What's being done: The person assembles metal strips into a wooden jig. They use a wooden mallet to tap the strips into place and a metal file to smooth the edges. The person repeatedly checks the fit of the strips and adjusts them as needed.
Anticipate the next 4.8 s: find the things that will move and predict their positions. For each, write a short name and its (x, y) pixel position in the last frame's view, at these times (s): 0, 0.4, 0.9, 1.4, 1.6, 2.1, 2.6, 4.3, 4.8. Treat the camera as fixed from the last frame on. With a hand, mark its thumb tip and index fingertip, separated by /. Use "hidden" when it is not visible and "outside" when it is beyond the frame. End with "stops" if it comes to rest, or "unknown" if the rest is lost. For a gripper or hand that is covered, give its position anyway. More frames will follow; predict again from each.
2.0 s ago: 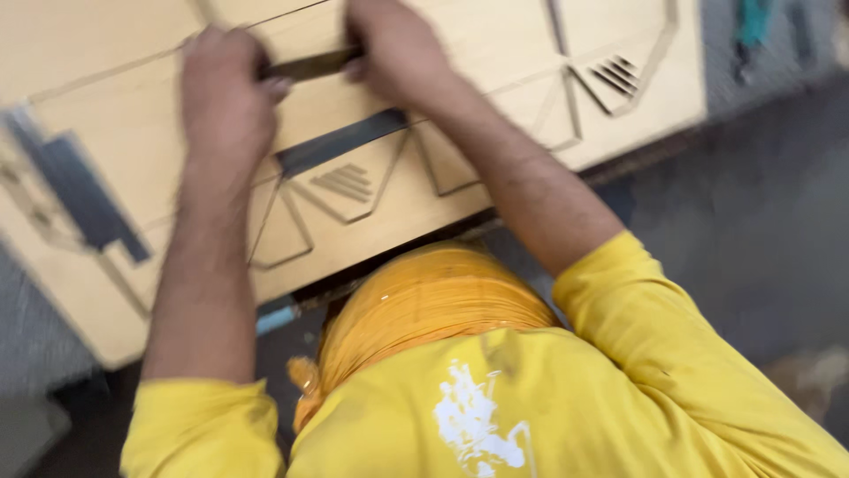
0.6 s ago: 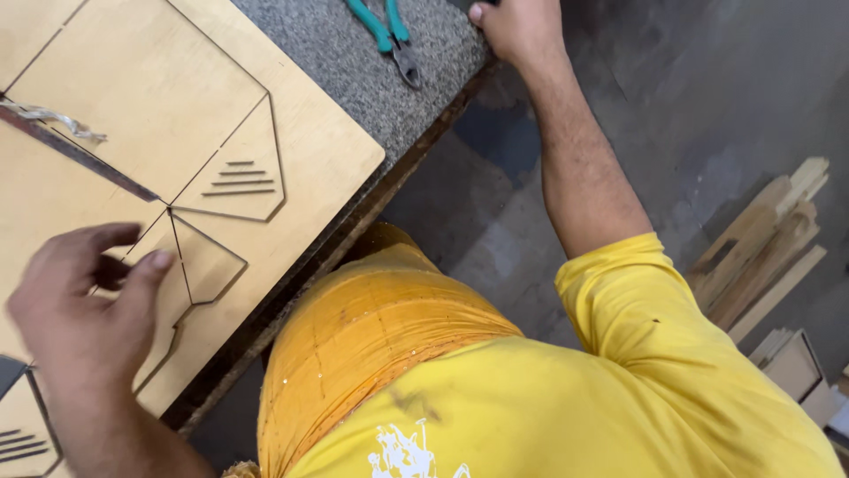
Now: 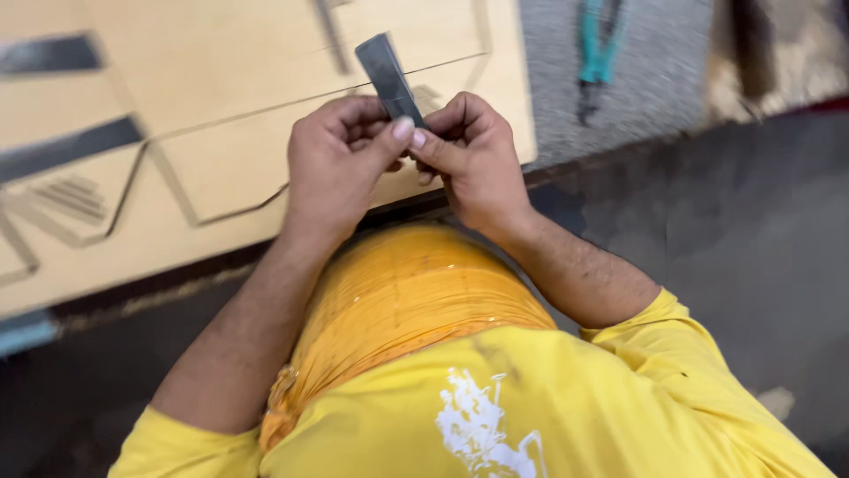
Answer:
short metal strip: (390, 85) (59, 232) outside (232, 184) (498, 123) (589, 103) (423, 67) (220, 78) hidden
teal-handled cutting pliers: (596, 56) (596, 56) (596, 56) (596, 56) (596, 56) (472, 33) hidden hidden hidden
long metal strip: (64, 149) (64, 149) (64, 149) (64, 149) (64, 149) (64, 149) (64, 149) (64, 149) (62, 124)
left hand: (404, 127)/(400, 113) (179, 209)/(181, 194) (131, 192)/(127, 194) (298, 177)/(299, 113) (445, 125)/(465, 109) (483, 138)/(501, 70) unknown
right hand: (416, 133)/(432, 128) (234, 211)/(226, 179) (133, 242)/(130, 188) (377, 169)/(363, 140) (516, 123)/(515, 101) (589, 109)/(589, 80) (454, 53)/(447, 34) unknown

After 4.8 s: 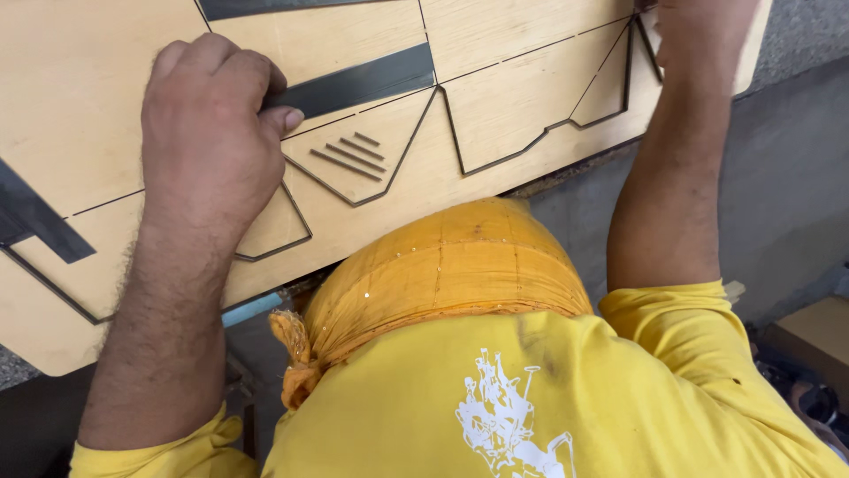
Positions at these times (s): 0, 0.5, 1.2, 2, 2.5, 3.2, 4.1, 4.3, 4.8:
thin metal file with cloth-wrapped end: hidden hidden (542, 52) (531, 51) (546, 52) (513, 45) (427, 119) (425, 119) (447, 162)
long metal strip: (352, 85) (361, 91) (355, 87) (357, 68) (370, 94) (368, 95) (335, 104) stops
left hand: (293, 117)/(273, 91) (300, 121)/(283, 109) (286, 101)/(270, 93) (302, 93)/(287, 77) (317, 115)/(308, 106) (300, 103)/(319, 99) (286, 114)/(319, 92) (291, 114)/(319, 90) (294, 112)/(325, 95)

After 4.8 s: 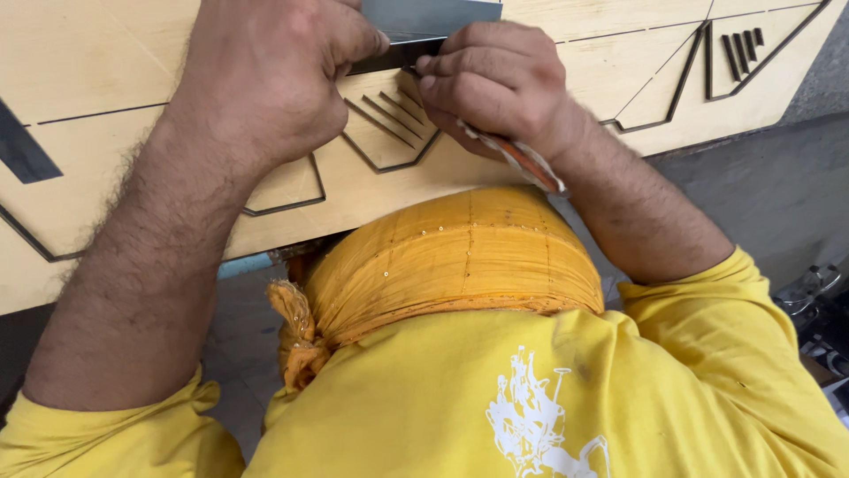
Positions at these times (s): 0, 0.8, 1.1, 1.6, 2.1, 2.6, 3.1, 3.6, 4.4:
thin metal file with cloth-wrapped end: (501, 143) (611, 38) (616, 7) (617, 0) outside outside outside outside (538, 11)
long metal strip: (385, 57) (420, 41) (415, 36) (424, 52) (405, 149) stops
long metal strip: (418, 16) (418, 16) (418, 16) (418, 16) (418, 16) (409, 13) (393, 10) (411, 23) (414, 51)
left hand: (334, 54)/(374, 41) (354, 57)/(355, 9) (360, 74)/(344, 39) (373, 69)/(359, 52) (355, 64)/(332, 43) (329, 21)/outside (336, 33)/outside (349, 34)/(332, 11) (348, 55)/(337, 44)
right hand: (421, 63)/(440, 81) outside outside outside outside (473, 53)/outside (458, 24)/outside (493, 4)/outside (502, 29)/(506, 15)

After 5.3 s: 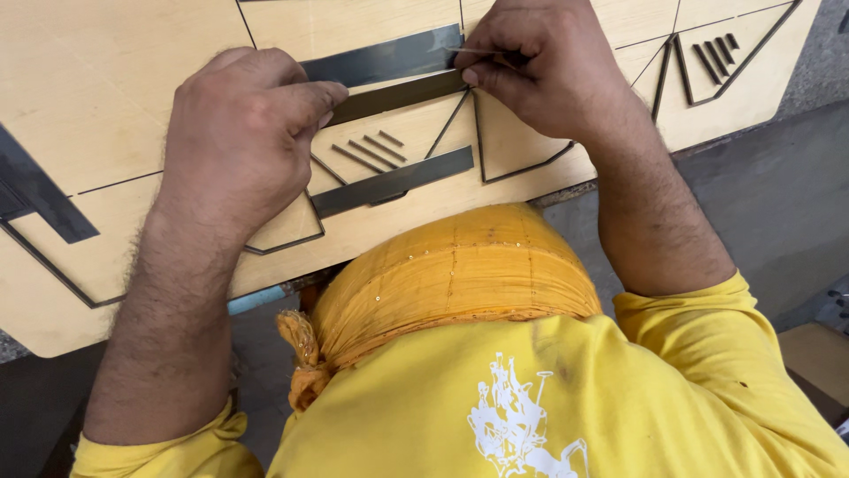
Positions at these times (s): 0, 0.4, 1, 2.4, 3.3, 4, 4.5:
thin metal file with cloth-wrapped end: (491, 53) (504, 71) (530, 106) hidden (504, 55) (588, 52) (495, 64)
long metal strip: (391, 97) (398, 94) (384, 101) (401, 101) (391, 188) stops
long metal strip: (382, 60) (382, 60) (382, 60) (382, 60) (371, 60) (372, 66) (386, 102)
left hand: (329, 110)/(335, 97) (345, 110)/(352, 96) (341, 105)/(363, 91) (361, 113)/(373, 103) (302, 106)/(279, 79) (297, 86)/(283, 63) (315, 105)/(316, 97)
right hand: (472, 72)/(479, 62) (481, 89)/(493, 44) (418, 120)/(415, 107) (504, 43)/(522, 15) (479, 77)/(484, 50) (452, 42)/(458, 24) (471, 74)/(468, 61)

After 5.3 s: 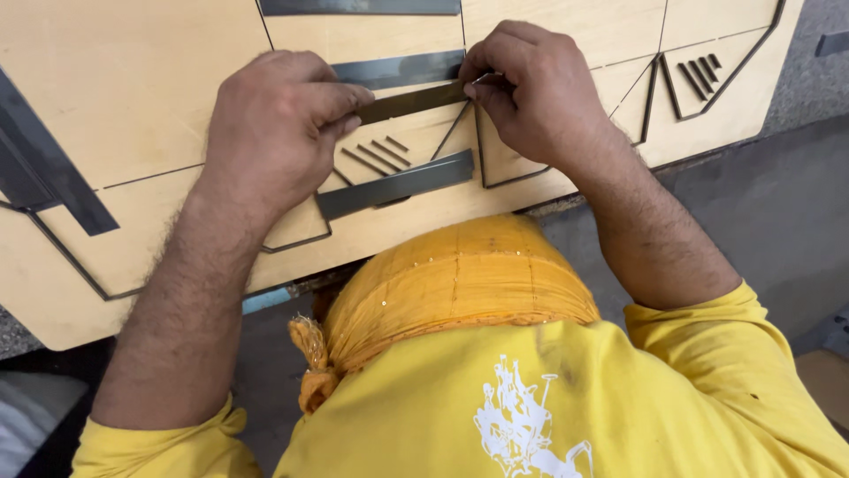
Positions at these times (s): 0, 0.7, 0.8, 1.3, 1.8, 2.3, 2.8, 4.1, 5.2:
thin metal file with cloth-wrapped end: (488, 77) (553, 101) (552, 98) (543, 103) (678, 47) (490, 123) (498, 86) (494, 55) (458, 64)
long metal strip: (401, 104) (391, 106) (389, 105) (388, 106) (405, 111) (399, 160) (396, 190) stops
long metal strip: (393, 72) (393, 72) (393, 72) (393, 72) (393, 72) (393, 72) (393, 72) (394, 110) (398, 110)
left hand: (359, 118)/(364, 99) (360, 104)/(369, 103) (361, 103)/(368, 102) (363, 100)/(365, 104) (363, 105)/(374, 113) (367, 164)/(380, 157) (318, 107)/(315, 103) (322, 111)/(328, 104) (352, 105)/(368, 100)
right hand: (473, 87)/(472, 78) (422, 125)/(417, 105) (420, 124)/(417, 107) (412, 123)/(415, 115) outside (462, 133)/(463, 120) (466, 104)/(476, 80) (471, 91)/(469, 72) (457, 103)/(457, 74)

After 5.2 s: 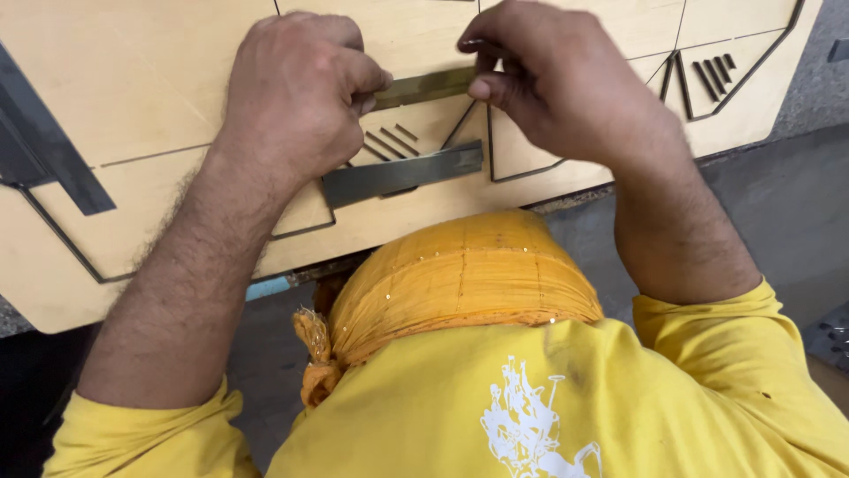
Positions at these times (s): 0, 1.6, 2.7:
thin metal file with cloth-wrapped end: (478, 44) hidden outside
long metal strip: (411, 90) (419, 95) (406, 171)
left hand: (363, 84)/(381, 80) (378, 88)/(387, 86) outside

